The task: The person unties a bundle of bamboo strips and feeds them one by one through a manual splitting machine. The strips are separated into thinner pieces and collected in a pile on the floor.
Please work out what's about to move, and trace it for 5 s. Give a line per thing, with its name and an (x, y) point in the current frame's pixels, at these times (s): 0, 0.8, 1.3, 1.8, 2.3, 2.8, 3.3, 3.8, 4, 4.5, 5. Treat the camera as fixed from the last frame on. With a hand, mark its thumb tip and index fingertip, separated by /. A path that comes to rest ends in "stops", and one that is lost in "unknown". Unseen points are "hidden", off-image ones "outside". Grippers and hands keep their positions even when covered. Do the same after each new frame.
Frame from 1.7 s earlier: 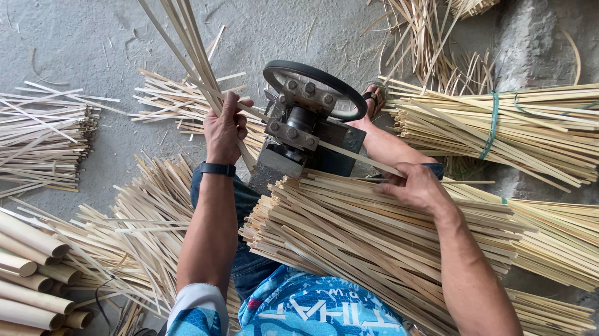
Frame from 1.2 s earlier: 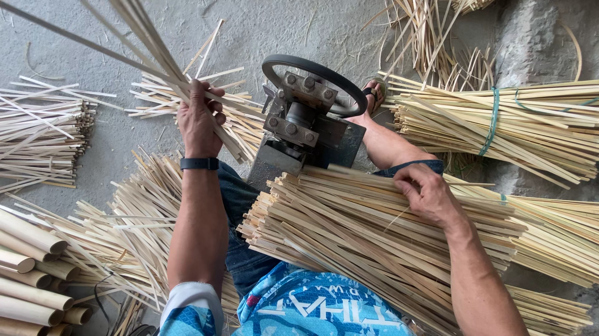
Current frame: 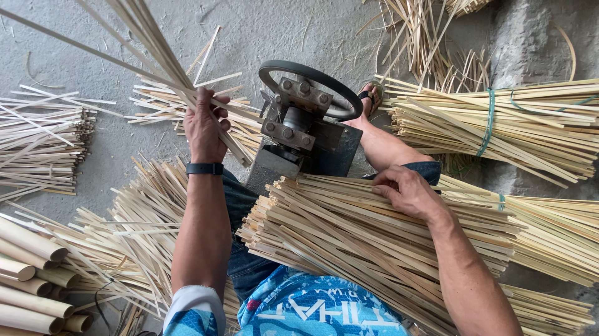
fanned bunch of thin bamboo strips: (173, 67) (192, 64) (189, 65) (185, 65) (189, 66) (184, 65) (187, 63) (169, 64) (177, 63) (194, 64) (165, 63)
thin bamboo strip: hidden (358, 159) (144, 61) hidden hidden hidden hidden hidden hidden hidden hidden
thin bamboo strip: hidden hidden hidden (367, 160) (133, 62) hidden hidden hidden hidden hidden hidden
thin bamboo strip: hidden hidden hidden hidden (419, 178) (381, 164) (129, 53) hidden hidden hidden hidden
thin bamboo strip: hidden hidden hidden hidden hidden hidden hidden (414, 171) (394, 166) (155, 66) hidden
left hand: (200, 85)/(211, 91) (234, 94)/(235, 95) (215, 83)/(224, 95) (224, 92)/(227, 96) (214, 84)/(222, 94) (221, 90)/(224, 95) (218, 83)/(233, 95) (202, 85)/(209, 93) (220, 90)/(225, 93) (225, 86)/(240, 98) (201, 84)/(208, 96)
right hand: (376, 191)/(377, 184) (354, 162)/(353, 154) (381, 190)/(382, 187) (349, 160)/(350, 151) (394, 179)/(393, 173) (373, 170)/(375, 161) (386, 183)/(386, 176) (400, 174)/(402, 166) (381, 170)/(383, 161) (379, 193)/(383, 189) (386, 171)/(392, 163)

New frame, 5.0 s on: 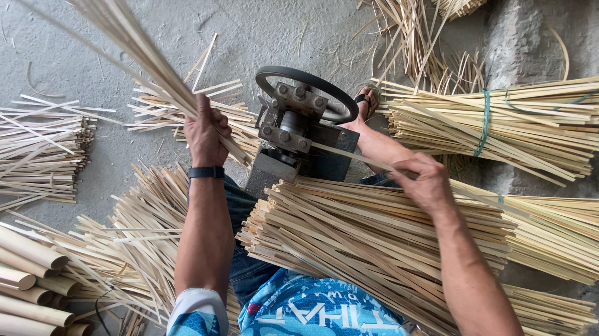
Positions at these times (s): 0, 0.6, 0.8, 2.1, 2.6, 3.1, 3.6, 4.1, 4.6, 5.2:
fanned bunch of thin bamboo strips: (162, 70) (186, 73) (186, 74) (158, 70) (175, 70) (196, 71) (142, 70) (199, 72) (191, 71) (192, 59)
thin bamboo strip: (416, 177) (130, 64) (124, 63) hidden hidden hidden hidden hidden hidden hidden
thin bamboo strip: hidden hidden (413, 191) (113, 66) hidden hidden hidden hidden hidden hidden
thin bamboo strip: hidden hidden hidden (418, 178) (402, 170) (264, 126) hidden hidden hidden hidden
thin bamboo strip: hidden hidden hidden hidden hidden hidden (412, 171) (259, 122) (130, 55) hidden
thin bamboo strip: hidden hidden hidden hidden hidden hidden hidden hidden (409, 178) (335, 155)
left hand: (199, 91)/(206, 102) (221, 93)/(225, 100) (219, 93)/(223, 100) (188, 82)/(196, 93) (210, 95)/(214, 104) (229, 94)/(233, 99) (178, 87)/(184, 98) (229, 96)/(229, 100) (217, 86)/(221, 92) (215, 63)/(218, 75)
right hand: (386, 174)/(392, 166) (380, 192)/(382, 189) (386, 192)/(384, 187) (397, 168)/(399, 166) (386, 166)/(388, 164) (380, 184)/(386, 175) (408, 169)/(409, 165) (379, 186)/(383, 177) (402, 178)/(404, 172) (375, 175)/(373, 169)

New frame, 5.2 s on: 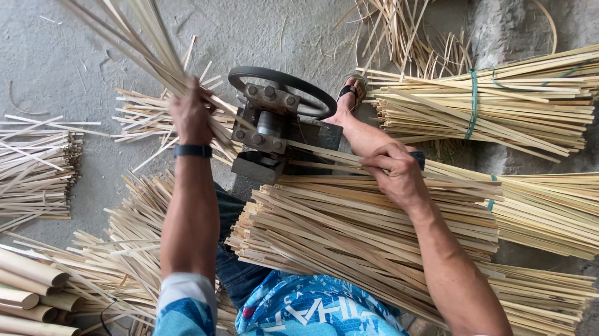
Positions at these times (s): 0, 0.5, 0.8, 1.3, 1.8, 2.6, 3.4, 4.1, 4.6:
fanned bunch of thin bamboo strips: (164, 63) (142, 79) (107, 80) (162, 77) (154, 76) (146, 77) (142, 68) (159, 74) (163, 78)
thin bamboo strip: (323, 151) (101, 92) hidden hidden hidden hidden hidden hidden hidden
thin bamboo strip: hidden (401, 172) (414, 173) (372, 161) (91, 66) hidden hidden hidden hidden
thin bamboo strip: hidden hidden hidden hidden hidden hidden (417, 175) (182, 93) (121, 72)
thin bamboo strip: hidden hidden hidden hidden hidden hidden hidden (400, 174) (411, 162)
left hand: (188, 66)/(194, 78) (173, 95)/(179, 94) (143, 89)/(152, 95) (207, 107)/(208, 104) (191, 95)/(199, 101) (192, 105)/(195, 106) (175, 83)/(184, 90) (198, 90)/(201, 90) (194, 86)/(199, 92)
right hand: (365, 168)/(362, 163) (369, 168)/(375, 157) (387, 172)/(385, 165) (361, 167)/(363, 156) (387, 187)/(389, 184) (431, 170)/(435, 173) (406, 177)/(408, 173) (380, 176)/(381, 168) (401, 161)/(401, 155)

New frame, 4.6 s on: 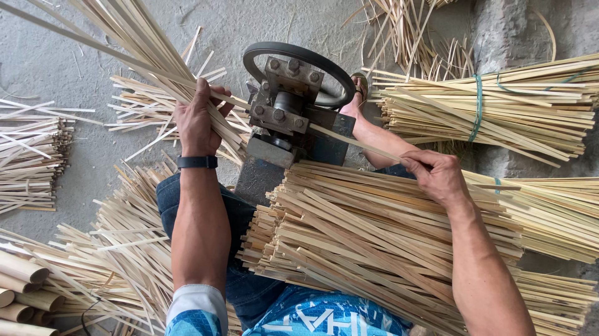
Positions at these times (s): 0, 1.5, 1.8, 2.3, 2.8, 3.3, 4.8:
fanned bunch of thin bamboo strips: (168, 67) (162, 69) (179, 63) (143, 63) (170, 59) (113, 64) (161, 61)
thin bamboo strip: hidden (401, 158) (181, 80) hidden hidden hidden hidden
thin bamboo strip: hidden (411, 175) (413, 174) (421, 160) (135, 57) hidden hidden
left hand: (200, 77)/(204, 84) (201, 78)/(197, 78) (213, 77)/(213, 76) (177, 70)/(186, 76) (210, 72)/(208, 71) (147, 57)/(162, 71) (208, 71)/(208, 72)
right hand: (402, 162)/(402, 157) (386, 162)/(386, 152) (399, 175)/(400, 170) (392, 155)/(392, 148) (406, 181)/(407, 173) (418, 160)/(420, 156) (400, 180)/(402, 173)

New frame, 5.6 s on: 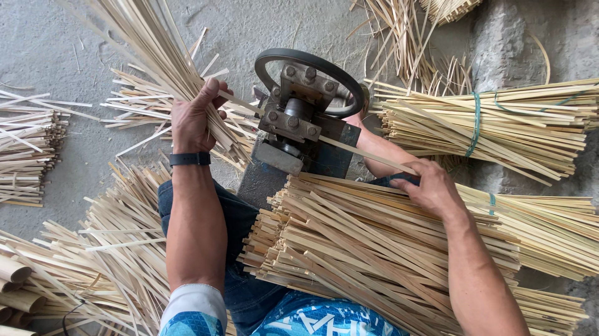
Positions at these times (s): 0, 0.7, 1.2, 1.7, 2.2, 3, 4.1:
fanned bunch of thin bamboo strips: (173, 70) (158, 68) (180, 66) (147, 71) (177, 66) (128, 72) (178, 65)
thin bamboo strip: hidden (400, 168) (157, 61) hidden hidden hidden hidden
thin bamboo strip: hidden hidden hidden (409, 185) (326, 142) hidden hidden
left hand: (211, 80)/(213, 83) (185, 75)/(191, 81) (213, 79)/(219, 82) (180, 74)/(183, 77) (216, 85)/(215, 83) (167, 75)/(173, 79) (223, 87)/(211, 81)
right hand: (393, 186)/(399, 171) (393, 172)/(393, 163) (392, 195)/(391, 190) (413, 188)/(411, 184) (385, 174)/(386, 162) (413, 188)/(413, 182) (395, 174)/(395, 164)

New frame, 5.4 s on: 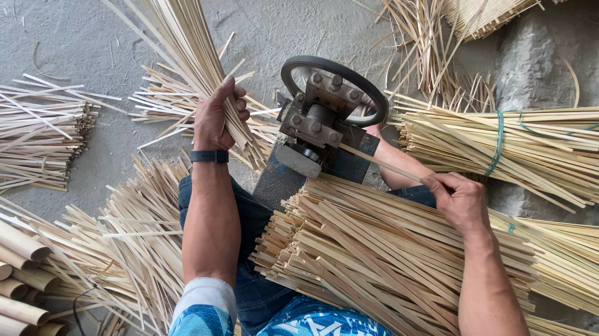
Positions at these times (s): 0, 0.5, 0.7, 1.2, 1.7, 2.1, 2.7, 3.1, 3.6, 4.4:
fanned bunch of thin bamboo strips: (201, 67) (201, 67) (195, 68) (194, 67) (202, 66) (179, 71) (205, 68) (169, 70) (186, 69) (198, 68)
thin bamboo strip: (431, 184) (194, 60) (188, 59) hidden hidden hidden hidden hidden hidden hidden
thin bamboo strip: hidden hidden (433, 195) (347, 149) (191, 57) hidden hidden hidden hidden hidden
thin bamboo strip: hidden hidden hidden hidden hidden (444, 191) (239, 92) hidden hidden hidden
thin bamboo strip: hidden hidden hidden hidden hidden (420, 204) (421, 200) (431, 185) (240, 88) hidden
left hand: (229, 79)/(233, 84) (238, 83)/(238, 82) (226, 79)/(229, 78) (232, 81)/(227, 80) (235, 79)/(240, 82) (214, 76)/(217, 79) (245, 84)/(246, 84) (206, 71)/(212, 82) (219, 78)/(219, 76) (238, 85)/(234, 83)
right hand: (424, 183)/(427, 179) (413, 205)/(413, 200) (430, 198)/(428, 194) (405, 179)/(406, 171) (414, 208)/(412, 202) (433, 191)/(432, 186) (410, 196)/(411, 191) (421, 180)/(420, 177) (407, 203)/(407, 198) (400, 177)/(402, 170)

